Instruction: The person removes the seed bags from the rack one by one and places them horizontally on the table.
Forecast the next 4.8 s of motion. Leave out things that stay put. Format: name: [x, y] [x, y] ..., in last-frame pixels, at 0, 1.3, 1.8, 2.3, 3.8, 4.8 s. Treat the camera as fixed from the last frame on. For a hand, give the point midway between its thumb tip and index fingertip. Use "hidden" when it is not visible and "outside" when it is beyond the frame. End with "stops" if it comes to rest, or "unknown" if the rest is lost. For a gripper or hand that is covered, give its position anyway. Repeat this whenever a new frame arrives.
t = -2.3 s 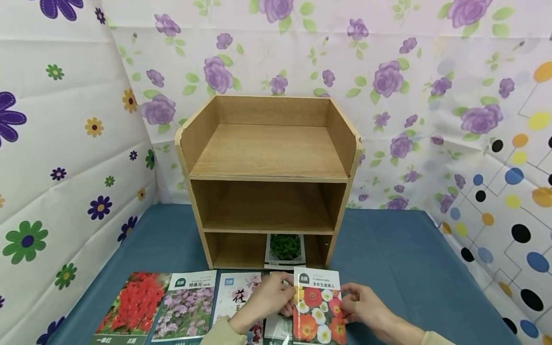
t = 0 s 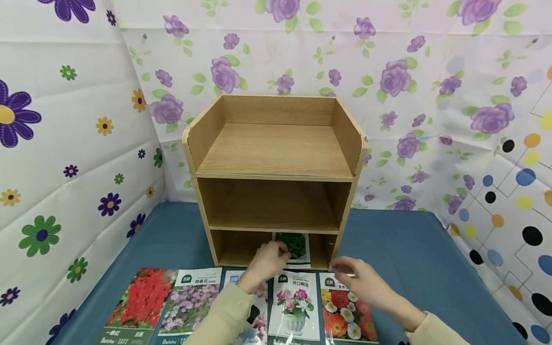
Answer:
seed bag with green mint leaves: [292, 244] [291, 245] [290, 250] [292, 263] [368, 308] hidden
left hand: [286, 250] [270, 244] [270, 244] [270, 253] [339, 299] unknown
right hand: [325, 266] [306, 239] [308, 250] [310, 257] [380, 300] unknown

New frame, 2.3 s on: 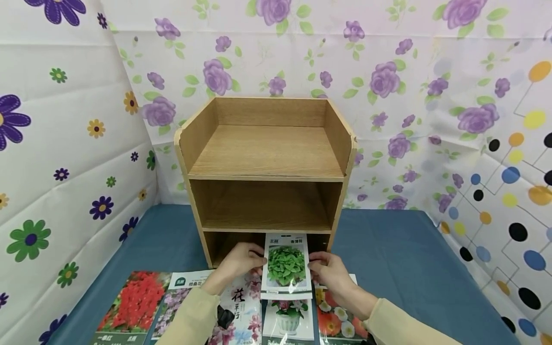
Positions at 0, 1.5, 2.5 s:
seed bag with green mint leaves: [286, 264] [361, 306] hidden
left hand: [264, 254] [333, 297] unknown
right hand: [303, 256] [373, 298] unknown

